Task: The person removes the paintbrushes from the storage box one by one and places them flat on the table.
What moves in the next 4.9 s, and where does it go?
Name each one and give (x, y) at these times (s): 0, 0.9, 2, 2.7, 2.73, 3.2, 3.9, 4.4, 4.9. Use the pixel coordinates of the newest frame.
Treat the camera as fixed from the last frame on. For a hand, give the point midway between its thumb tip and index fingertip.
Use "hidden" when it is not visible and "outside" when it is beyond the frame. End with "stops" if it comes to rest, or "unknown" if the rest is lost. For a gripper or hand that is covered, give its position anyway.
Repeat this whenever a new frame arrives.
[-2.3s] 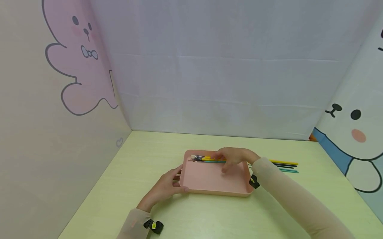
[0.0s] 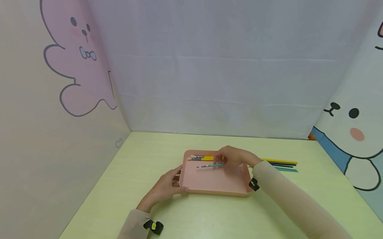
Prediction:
thin teal paintbrush: (220, 165) (236, 157) (268, 160) (274, 163) (274, 163) (273, 166) stops
right hand: (219, 164) (236, 158) (271, 161) (277, 164) (277, 165) (276, 168) (274, 171) stops

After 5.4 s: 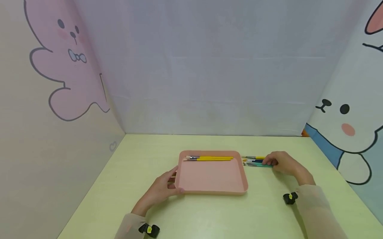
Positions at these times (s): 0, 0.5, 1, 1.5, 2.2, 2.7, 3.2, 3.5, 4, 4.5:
right hand: (268, 166) (263, 160) (255, 156) (245, 157) (235, 153) (225, 151) (213, 155) (208, 157) (206, 160) (207, 162)

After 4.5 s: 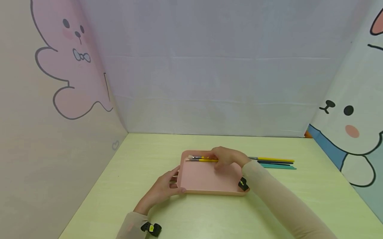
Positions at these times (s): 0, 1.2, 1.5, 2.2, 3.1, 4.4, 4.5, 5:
yellow paintbrush: (210, 161) (210, 165) (210, 166) (220, 157) (245, 159) (273, 163) stops
right hand: (209, 162) (211, 165) (212, 164) (225, 157) (249, 160) (278, 164) (278, 165) (277, 168)

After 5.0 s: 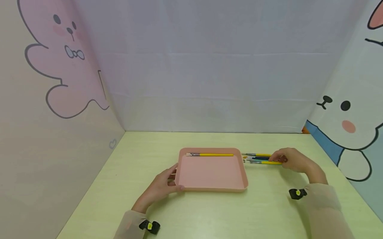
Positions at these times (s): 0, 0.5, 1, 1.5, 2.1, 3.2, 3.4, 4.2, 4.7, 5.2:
right hand: (275, 164) (272, 166) (272, 166) (273, 166) (273, 165) (259, 150) (255, 149) (241, 152) (234, 152) (222, 149)

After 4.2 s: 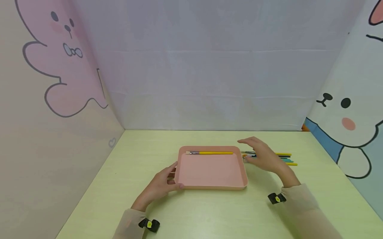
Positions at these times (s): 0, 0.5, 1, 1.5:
right hand: (241, 150) (234, 151) (222, 148) (214, 148)

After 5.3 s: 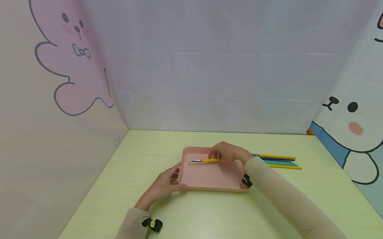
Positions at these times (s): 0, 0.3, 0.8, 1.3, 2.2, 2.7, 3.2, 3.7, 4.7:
yellow paintbrush: (213, 161) (217, 156) (231, 153) (250, 156) (271, 160) (274, 164) stops
right hand: (216, 159) (220, 156) (235, 154) (253, 157) (275, 161) (278, 165) stops

